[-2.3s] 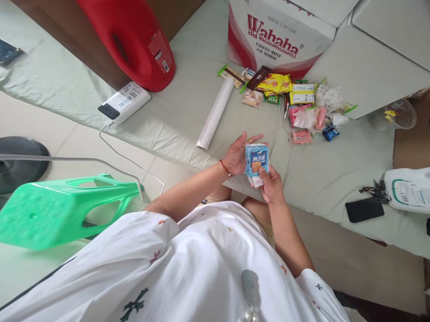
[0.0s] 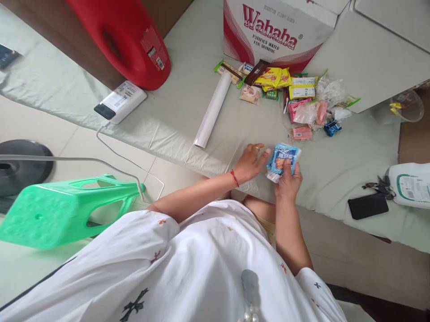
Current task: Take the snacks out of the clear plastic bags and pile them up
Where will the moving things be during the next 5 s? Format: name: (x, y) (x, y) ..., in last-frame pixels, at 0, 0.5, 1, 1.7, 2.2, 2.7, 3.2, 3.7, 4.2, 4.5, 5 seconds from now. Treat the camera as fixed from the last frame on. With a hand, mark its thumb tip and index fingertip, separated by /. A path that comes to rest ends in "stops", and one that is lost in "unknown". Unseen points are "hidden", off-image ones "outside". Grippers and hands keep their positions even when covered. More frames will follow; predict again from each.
blue and white snack packets: (284, 162) (259, 155) (265, 157) (271, 160) (269, 155) (268, 155) (264, 149) (271, 140) (293, 127) (279, 127) (279, 127)
clear plastic bag: (282, 165) (264, 156) (270, 158) (275, 161) (290, 165) (261, 175) (266, 171) (260, 162) (256, 168) (253, 161) (221, 162)
left hand: (272, 151)/(267, 155) (256, 136)/(261, 134) (254, 145)/(258, 140) (269, 160)/(267, 163) (257, 158)/(259, 147) (249, 178)/(250, 170) (244, 163)/(241, 153) (245, 156)/(240, 160) (232, 135)/(226, 140) (223, 123)/(225, 130) (222, 140)/(224, 145)
right hand: (289, 159)/(285, 158) (281, 168)/(285, 157) (288, 164)/(287, 162) (278, 170)/(278, 169) (303, 173)/(307, 175) (270, 166)/(264, 167) (267, 163)/(267, 145) (279, 152)/(279, 138) (291, 127)/(290, 127) (266, 156)/(271, 141) (256, 150)/(253, 146)

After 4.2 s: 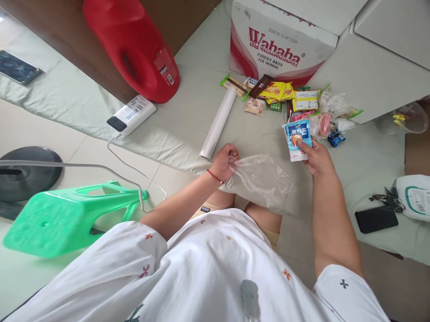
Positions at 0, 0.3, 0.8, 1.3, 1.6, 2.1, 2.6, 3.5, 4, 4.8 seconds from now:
blue and white snack packets: (298, 140) (284, 141) stops
clear plastic bag: (261, 179) (258, 172) (227, 174) hidden hidden hidden hidden hidden hidden hidden
white roll of plastic wrap: (218, 123) (218, 123) (218, 123) (225, 127) (249, 155) (251, 172) (257, 175) (256, 179) (261, 181) (262, 186)
left hand: (237, 146)/(231, 151) (229, 135)/(231, 142) (228, 152)/(229, 157) (227, 145)/(219, 142) (246, 175)/(236, 169) (251, 180)/(246, 192) (257, 189)/(246, 193) (252, 192)/(248, 197) (254, 198)/(246, 199) (253, 203)/(245, 202)
right hand: (295, 139)/(295, 138) (271, 167)/(276, 152) (261, 163)/(258, 157) (251, 150)/(252, 152) (246, 140)/(249, 141) (264, 157)/(255, 152) (265, 165)/(261, 157) (270, 170)/(262, 165) (274, 167)/(265, 163) (287, 168)/(278, 166)

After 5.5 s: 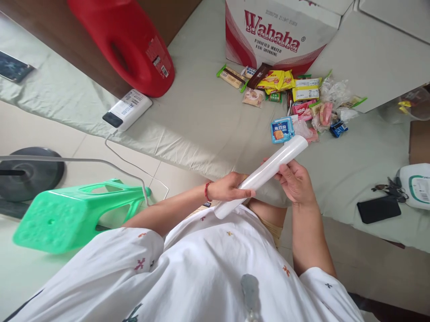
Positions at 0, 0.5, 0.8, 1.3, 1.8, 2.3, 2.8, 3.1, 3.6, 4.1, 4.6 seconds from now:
white roll of plastic wrap: (261, 176) (269, 175) (267, 175) (265, 173) (266, 161) (262, 160) (270, 158) (268, 162) (266, 164) (259, 167) (246, 161)
left hand: (257, 195)/(245, 192) (263, 196)/(254, 192) (259, 199)/(252, 193) (260, 187)/(250, 192) (255, 173)/(244, 183) (253, 168)/(246, 180) (258, 176)/(246, 173) (259, 174)/(249, 181) (261, 172)/(251, 182) (268, 157)/(266, 162) (255, 154)/(251, 156)
right hand: (283, 164)/(275, 158) (282, 159)/(283, 150) (278, 160)/(276, 158) (283, 166)/(276, 161) (276, 161)/(272, 173) (277, 162)/(276, 167) (274, 165)/(274, 167) (275, 167)/(277, 169) (282, 157)/(274, 164) (271, 147)/(267, 156) (292, 141)/(287, 151)

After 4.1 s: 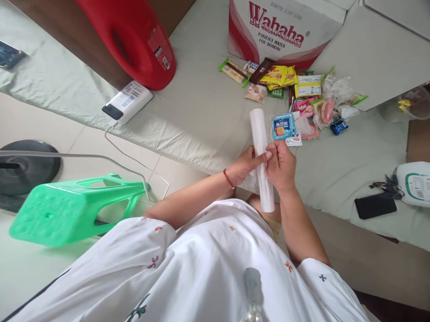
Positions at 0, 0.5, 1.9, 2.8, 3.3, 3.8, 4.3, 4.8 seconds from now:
white roll of plastic wrap: (262, 161) (249, 156) (236, 144) (215, 142) (223, 146) (232, 148) (228, 148) (224, 147)
clear plastic wrap sheet: hidden (274, 159) (273, 159) (258, 156) (262, 153) (260, 161) stops
crumpled clear plastic wrapper: (305, 125) (305, 125) (305, 125) (305, 125) (305, 125) (305, 125) (305, 125) (321, 115)
left hand: (271, 151)/(268, 158) (257, 148)/(253, 151) (240, 149)/(245, 141) (216, 149)/(208, 135) (278, 175)/(287, 170) (247, 137)/(239, 119) (235, 140)/(229, 134) (232, 139)/(225, 131)
right hand: (274, 142)/(270, 151) (295, 135)/(290, 146) (310, 147)/(308, 155) (294, 155)/(292, 162) (288, 187)/(282, 169) (285, 234)/(292, 239) (289, 223)/(285, 224) (316, 121)/(318, 117)

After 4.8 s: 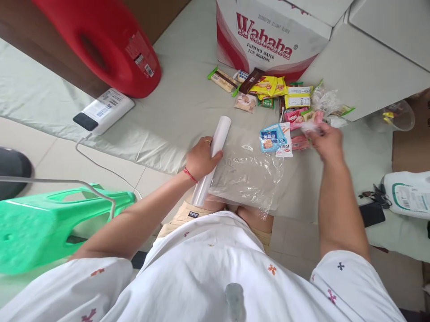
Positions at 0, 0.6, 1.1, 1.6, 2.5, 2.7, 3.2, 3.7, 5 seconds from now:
blue and white snack packets: (275, 140) (289, 143) (304, 148) (247, 162) stops
white roll of plastic wrap: (212, 161) (211, 160) (211, 161) (211, 161) (204, 154) (199, 154) (192, 150) hidden (178, 117)
clear plastic wrap sheet: (250, 170) (250, 170) (250, 170) (250, 170) (250, 168) (248, 165) (245, 166) (241, 166) (257, 172)
crumpled clear plastic wrapper: (310, 128) (341, 116) stops
left hand: (221, 151)/(214, 142) (220, 151)/(214, 142) (221, 151)/(215, 142) (221, 152)/(216, 142) (213, 148)/(209, 146) (214, 143)/(211, 142) (205, 145)/(199, 136) unknown

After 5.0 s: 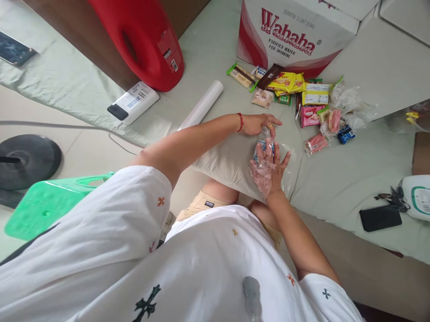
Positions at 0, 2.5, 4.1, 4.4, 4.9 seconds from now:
blue and white snack packets: (266, 152) (277, 158) (279, 162) (283, 167) (271, 173)
clear plastic wrap sheet: (270, 166) (282, 168) (284, 176) (282, 178) (279, 188)
right hand: (254, 161)/(256, 144) (258, 168)/(257, 149) (265, 172)/(272, 160) (262, 168)/(266, 161) (275, 177)/(271, 165)

